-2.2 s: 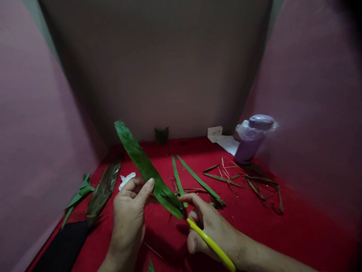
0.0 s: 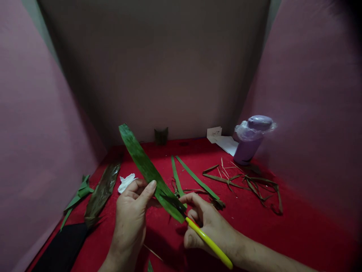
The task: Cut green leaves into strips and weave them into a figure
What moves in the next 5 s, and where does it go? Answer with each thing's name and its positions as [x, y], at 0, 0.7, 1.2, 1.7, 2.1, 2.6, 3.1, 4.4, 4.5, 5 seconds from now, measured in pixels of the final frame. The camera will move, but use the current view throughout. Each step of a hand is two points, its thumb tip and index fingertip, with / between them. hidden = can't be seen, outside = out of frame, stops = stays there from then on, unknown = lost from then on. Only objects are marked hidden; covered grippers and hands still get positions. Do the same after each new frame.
long green leaf: [150, 173] [149, 171] [152, 174] [161, 178] [163, 178] [167, 179] [170, 181] [169, 189] [169, 188] [175, 191]
left hand: [158, 182]/[154, 185] [159, 183]/[153, 184] [162, 185]/[156, 187] [166, 187]/[160, 184] [170, 190]/[164, 185] [176, 194]/[163, 181] [180, 196]/[164, 178] [166, 187]/[160, 186] [166, 187]/[160, 187] [174, 193]/[167, 192]
right hand: [179, 247]/[180, 207] [180, 241]/[178, 207] [183, 238]/[179, 207] [187, 238]/[178, 205] [188, 236]/[179, 204] [186, 232]/[180, 203] [187, 229]/[180, 201] [188, 240]/[178, 211] [189, 241]/[177, 210] [189, 236]/[179, 204]

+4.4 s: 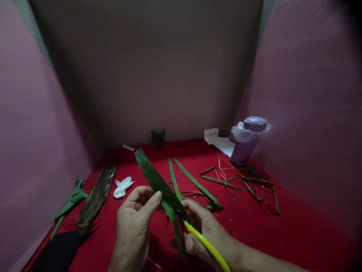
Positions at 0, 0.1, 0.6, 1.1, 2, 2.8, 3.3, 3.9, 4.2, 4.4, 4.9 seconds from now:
long green leaf: [166, 193] [165, 192] [171, 196] [175, 197] [172, 203] [181, 208] [180, 210] [177, 214] [177, 215] [178, 215] [182, 219]
left hand: [162, 191]/[156, 190] [162, 191]/[157, 191] [170, 198]/[163, 197] [172, 199]/[167, 199] [165, 194]/[161, 199] [176, 201]/[172, 210] [178, 204]/[166, 190] [164, 192]/[162, 194] [166, 193]/[162, 198] [168, 194]/[164, 200] [175, 198]/[171, 207]
right hand: [184, 247]/[175, 216] [186, 248]/[174, 215] [186, 243]/[176, 209] [188, 237]/[177, 210] [187, 254]/[176, 210] [190, 240]/[178, 203] [187, 243]/[177, 202] [186, 251]/[176, 205] [187, 253]/[176, 203] [189, 253]/[176, 202] [189, 245]/[178, 201]

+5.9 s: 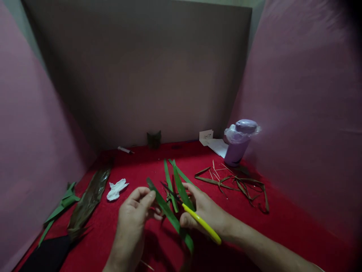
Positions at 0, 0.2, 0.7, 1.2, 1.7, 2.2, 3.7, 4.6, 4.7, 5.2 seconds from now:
yellow-handled scissors: [194, 214] [195, 212] [193, 205] [187, 241] [185, 245] [209, 182] [221, 190] stops
long green leaf: [171, 215] [159, 200] [156, 204] [161, 206] [149, 204] [163, 235] [180, 227] [181, 228] [183, 229] [187, 230]
left hand: [157, 192]/[153, 196] [140, 181]/[135, 183] [144, 184]/[141, 183] [156, 188]/[159, 188] [143, 186]/[137, 183] [157, 194]/[154, 184] [179, 200]/[194, 212] [188, 211]/[197, 215] [189, 214]/[198, 213] [194, 217]/[197, 223]

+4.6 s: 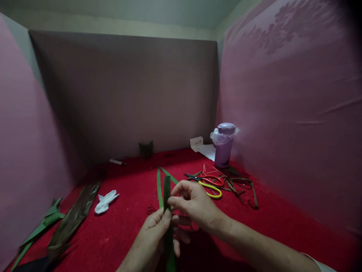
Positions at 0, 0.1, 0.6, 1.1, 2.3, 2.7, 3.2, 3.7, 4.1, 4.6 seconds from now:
long green leaf: [169, 227] [169, 227] [173, 227] [172, 227] [174, 224] [178, 235] [180, 228] [181, 228] [181, 224] [184, 224]
left hand: [175, 209]/[184, 214] [176, 211]/[186, 211] [179, 213]/[184, 221] [179, 211]/[183, 226] [181, 213]/[181, 222] [184, 219]/[188, 225] [191, 234]/[191, 227] [197, 243]/[189, 232] [183, 218]/[185, 228] [187, 222]/[185, 231]
right hand: [168, 201]/[172, 199] [167, 198]/[171, 195] [168, 196]/[175, 201] [169, 193]/[177, 200] [177, 180]/[185, 190] [182, 175]/[192, 185] [187, 169]/[195, 178] [187, 168]/[194, 177] stops

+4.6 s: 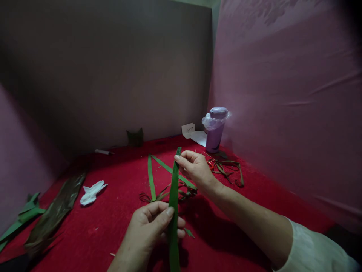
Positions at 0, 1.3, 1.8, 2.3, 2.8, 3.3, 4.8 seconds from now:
long green leaf: [174, 209] [175, 210] [176, 211] [173, 211] [171, 209] [153, 216] [148, 220]
left hand: [177, 206]/[175, 214] [178, 208]/[177, 211] [178, 211]/[178, 206] [179, 210]/[174, 207] [179, 212]/[173, 211] [159, 201]/[160, 198] [154, 202]/[156, 197]
right hand: [175, 155]/[183, 165] [174, 156]/[184, 165] [174, 157]/[183, 165] [174, 156]/[181, 166] [174, 161]/[178, 169] [160, 220]/[151, 226] [152, 235]/[150, 235]

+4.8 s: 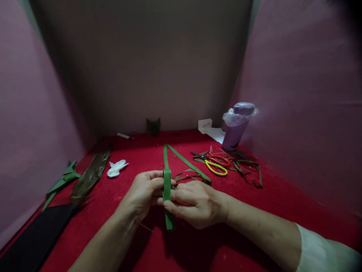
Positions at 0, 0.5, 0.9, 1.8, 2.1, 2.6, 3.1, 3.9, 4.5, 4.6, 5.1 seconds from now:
long green leaf: [167, 196] [168, 197] [174, 190] [183, 165] [184, 165] [184, 164] [182, 161] [182, 159] stops
left hand: [174, 181]/[175, 179] [174, 182]/[176, 180] [174, 174]/[175, 171] [180, 176]/[180, 174] [182, 179]/[179, 178] [181, 177]/[177, 181] [178, 170]/[171, 165] [170, 170]/[162, 163] [172, 166]/[167, 162] [172, 167]/[167, 163] [169, 166]/[166, 163]
right hand: [171, 208]/[169, 208] [170, 206]/[168, 207] [181, 197]/[172, 201] [190, 153]/[193, 161] [190, 153]/[193, 162] [190, 153]/[193, 162] [194, 150]/[195, 158] [198, 149]/[198, 152] [196, 146]/[196, 156] stops

